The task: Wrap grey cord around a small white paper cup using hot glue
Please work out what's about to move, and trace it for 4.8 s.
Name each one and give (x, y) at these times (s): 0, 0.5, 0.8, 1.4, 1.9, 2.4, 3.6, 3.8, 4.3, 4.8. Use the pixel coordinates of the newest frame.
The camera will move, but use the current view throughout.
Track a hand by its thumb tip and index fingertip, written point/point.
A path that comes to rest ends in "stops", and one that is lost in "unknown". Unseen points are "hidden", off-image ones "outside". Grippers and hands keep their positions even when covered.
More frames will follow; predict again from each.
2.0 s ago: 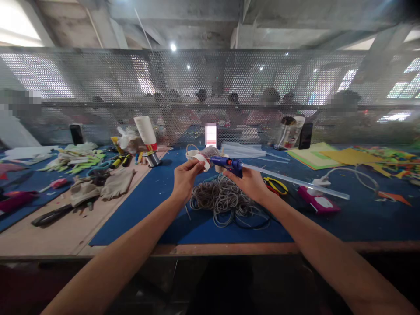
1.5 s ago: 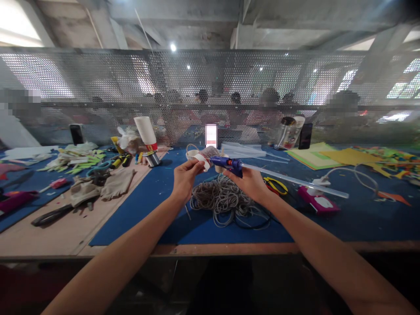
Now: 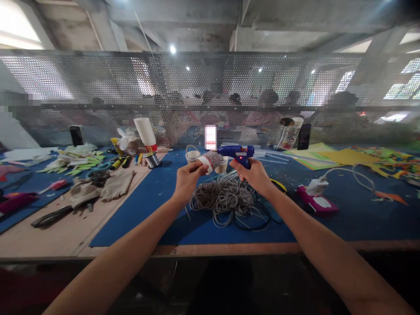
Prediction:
white paper cup partly wrapped in grey cord: (210, 162) (207, 160) (207, 159) (207, 159) (206, 159) (206, 159) (213, 164) (214, 164) (217, 165) (218, 167)
blue hot glue gun: (238, 153) (231, 163) (230, 164) (229, 164) (230, 164) (230, 164) (251, 162) (250, 164) (245, 169) (245, 169)
left hand: (209, 166)/(208, 165) (208, 166)/(208, 166) (208, 166)/(207, 167) (207, 165)/(207, 166) (205, 163)/(205, 163) (204, 162)/(203, 163) (210, 167)/(209, 166) (211, 168)/(210, 167) (211, 168)/(212, 168) (214, 170)/(216, 170)
right hand: (232, 164)/(234, 170) (226, 171)/(229, 169) (227, 171)/(229, 166) (227, 172)/(228, 164) (227, 172)/(229, 165) (226, 172)/(230, 170) (250, 166)/(257, 172) (251, 167)/(260, 174) (242, 159)/(242, 159) (230, 168)/(230, 168)

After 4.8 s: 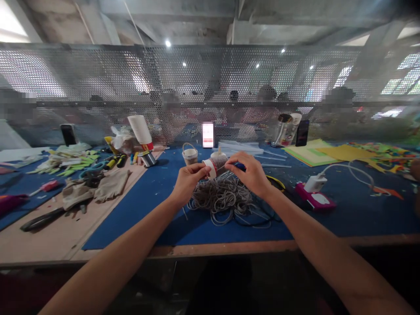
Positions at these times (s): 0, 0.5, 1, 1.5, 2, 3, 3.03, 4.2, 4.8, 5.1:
white paper cup partly wrapped in grey cord: (215, 165) (217, 169) (220, 171) (222, 173) (223, 174) (224, 175) (224, 175) (227, 175) (221, 166) (219, 168)
left hand: (211, 168)/(213, 168) (216, 173)/(217, 172) (220, 176)/(219, 176) (220, 178)/(219, 178) (221, 180)/(220, 180) (222, 180)/(221, 182) (222, 180)/(221, 182) (222, 182)/(223, 183) (211, 167)/(213, 170) (209, 167)/(210, 169)
right hand: (228, 166)/(227, 166) (226, 168)/(224, 167) (226, 167)/(224, 168) (226, 167)/(226, 166) (226, 167)/(227, 167) (226, 166)/(227, 167) (226, 166)/(227, 167) (231, 160)/(229, 162) (228, 162)/(227, 155) (226, 166)/(224, 155)

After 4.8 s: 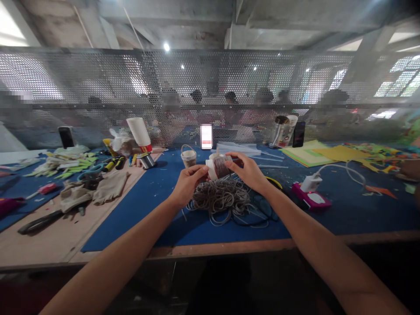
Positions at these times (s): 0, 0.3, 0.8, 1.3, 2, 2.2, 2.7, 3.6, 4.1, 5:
white paper cup partly wrapped in grey cord: (219, 167) (217, 169) (216, 168) (218, 172) (222, 175) (222, 176) (224, 178) (217, 166) (212, 165) (200, 157)
left hand: (209, 168)/(212, 171) (207, 168)/(208, 171) (211, 172)/(212, 172) (218, 178)/(216, 179) (220, 181)/(218, 183) (219, 181)/(218, 183) (219, 183)/(219, 186) (211, 172)/(211, 171) (207, 167)/(207, 169) (196, 161)/(194, 161)
right hand: (226, 163)/(225, 156) (224, 167)/(222, 156) (224, 169)/(223, 168) (223, 168)/(222, 169) (225, 166)/(225, 167) (226, 166)/(226, 168) (224, 168)/(225, 169) (227, 162)/(227, 155) (224, 167)/(226, 156) (248, 165)/(237, 163)

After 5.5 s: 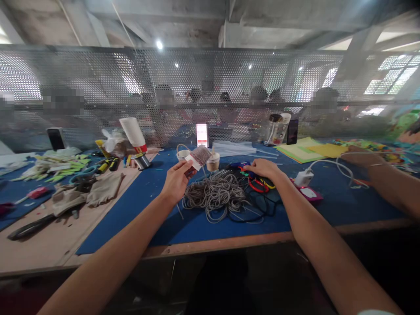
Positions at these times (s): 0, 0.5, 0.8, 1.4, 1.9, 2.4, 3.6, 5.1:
blue hot glue gun: (242, 165) (246, 153) (241, 135) (232, 145) (221, 158) (219, 162) stops
right hand: (244, 167)/(253, 172) (251, 156)/(255, 165) (247, 142)/(249, 143) (228, 156)/(228, 151) (216, 168)/(215, 165) (217, 170)/(216, 165) stops

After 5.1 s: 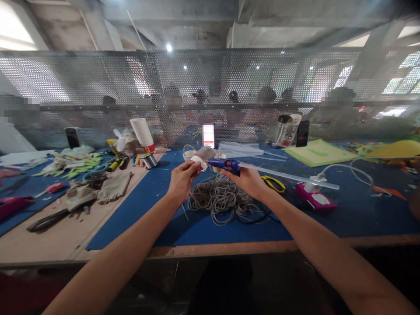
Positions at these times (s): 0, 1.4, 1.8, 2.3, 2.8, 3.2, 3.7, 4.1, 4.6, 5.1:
blue hot glue gun: (226, 165) (226, 166) (226, 165) (227, 165) (234, 155) (244, 151) (249, 162) (249, 168) (252, 168) (252, 168)
right hand: (223, 173)/(225, 167) (224, 172)/(224, 166) (224, 173)/(225, 167) (224, 173)/(225, 168) (230, 164)/(234, 169) (241, 158)/(243, 162) (249, 164)/(260, 173) (253, 167)/(259, 171) (218, 178)/(216, 172) (219, 176)/(217, 176)

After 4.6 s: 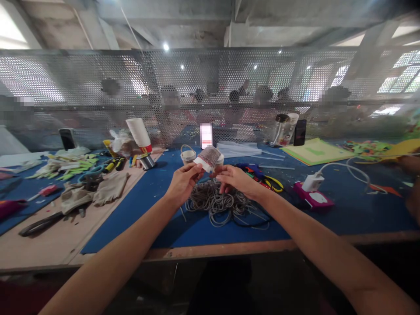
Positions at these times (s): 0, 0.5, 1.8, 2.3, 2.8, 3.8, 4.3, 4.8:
white paper cup partly wrapped in grey cord: (208, 158) (205, 157) (214, 163) (215, 167) (218, 170) (222, 175) stops
left hand: (203, 165)/(201, 165) (203, 166)/(202, 165) (212, 175)/(212, 173) (213, 178)/(214, 177) (215, 180)/(215, 180) (216, 184)/(216, 184) stops
right hand: (216, 178)/(214, 172) (217, 176)/(215, 176) (221, 173)/(218, 173) (223, 171)/(220, 172) (224, 170)/(221, 170) (224, 170)/(223, 170) (224, 168)/(224, 168) (226, 165)/(225, 165)

